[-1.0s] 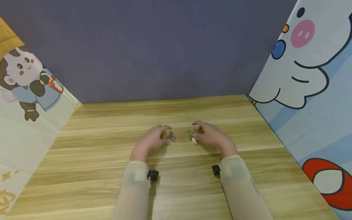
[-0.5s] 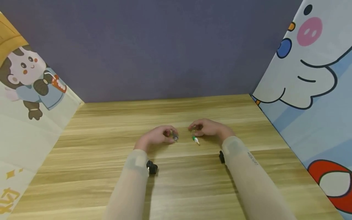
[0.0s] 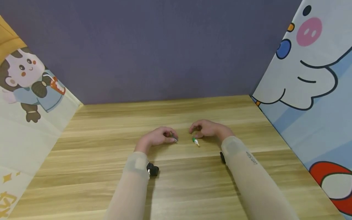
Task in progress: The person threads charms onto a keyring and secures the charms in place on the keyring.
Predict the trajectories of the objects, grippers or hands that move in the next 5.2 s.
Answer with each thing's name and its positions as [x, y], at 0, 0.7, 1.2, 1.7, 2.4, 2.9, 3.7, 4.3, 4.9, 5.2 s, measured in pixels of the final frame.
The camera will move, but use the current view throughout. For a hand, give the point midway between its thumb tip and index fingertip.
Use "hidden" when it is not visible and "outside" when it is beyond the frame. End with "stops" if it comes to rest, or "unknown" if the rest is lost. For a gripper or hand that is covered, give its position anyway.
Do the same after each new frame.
small silver key with ring: [175, 139] [176, 140] [176, 140] [174, 128] [176, 127] [178, 127] [180, 130] stops
green and white charm keychain: [195, 141] [195, 141] [196, 141] [191, 126] [188, 120] [184, 123] [194, 132] [191, 132] [189, 132] [188, 132]
left hand: [178, 140] [177, 142] [177, 141] [175, 129] [180, 121] [179, 121] [181, 124] stops
right hand: [193, 135] [197, 136] [196, 134] [195, 122] [189, 121] [186, 124] [188, 122] [189, 122] [188, 127] [187, 126]

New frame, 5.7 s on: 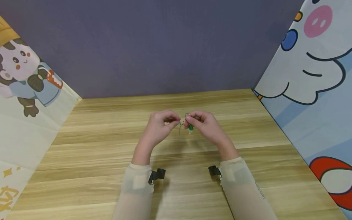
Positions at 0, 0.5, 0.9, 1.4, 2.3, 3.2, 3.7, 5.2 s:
small silver key with ring: [180, 126] [181, 125] [182, 125] [184, 126] [183, 127] [180, 125] [181, 118] [182, 127]
green and white charm keychain: [190, 127] [190, 128] [190, 127] [192, 126] [192, 128] [192, 127] [189, 124] [186, 121]

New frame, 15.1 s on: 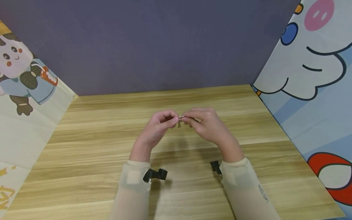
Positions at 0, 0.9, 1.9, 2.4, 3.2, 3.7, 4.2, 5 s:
small silver key with ring: [179, 123] [177, 125] [169, 125] [166, 126] [168, 127] [168, 133] [167, 136] [170, 136]
green and white charm keychain: [183, 117] [182, 121] [192, 126] [187, 124] [191, 124] [191, 132] stops
left hand: [179, 122] [177, 126] [174, 128] [172, 127] [173, 130] [172, 136] stops
right hand: [183, 121] [183, 122] [185, 129] [188, 125] [191, 128] [192, 135] stops

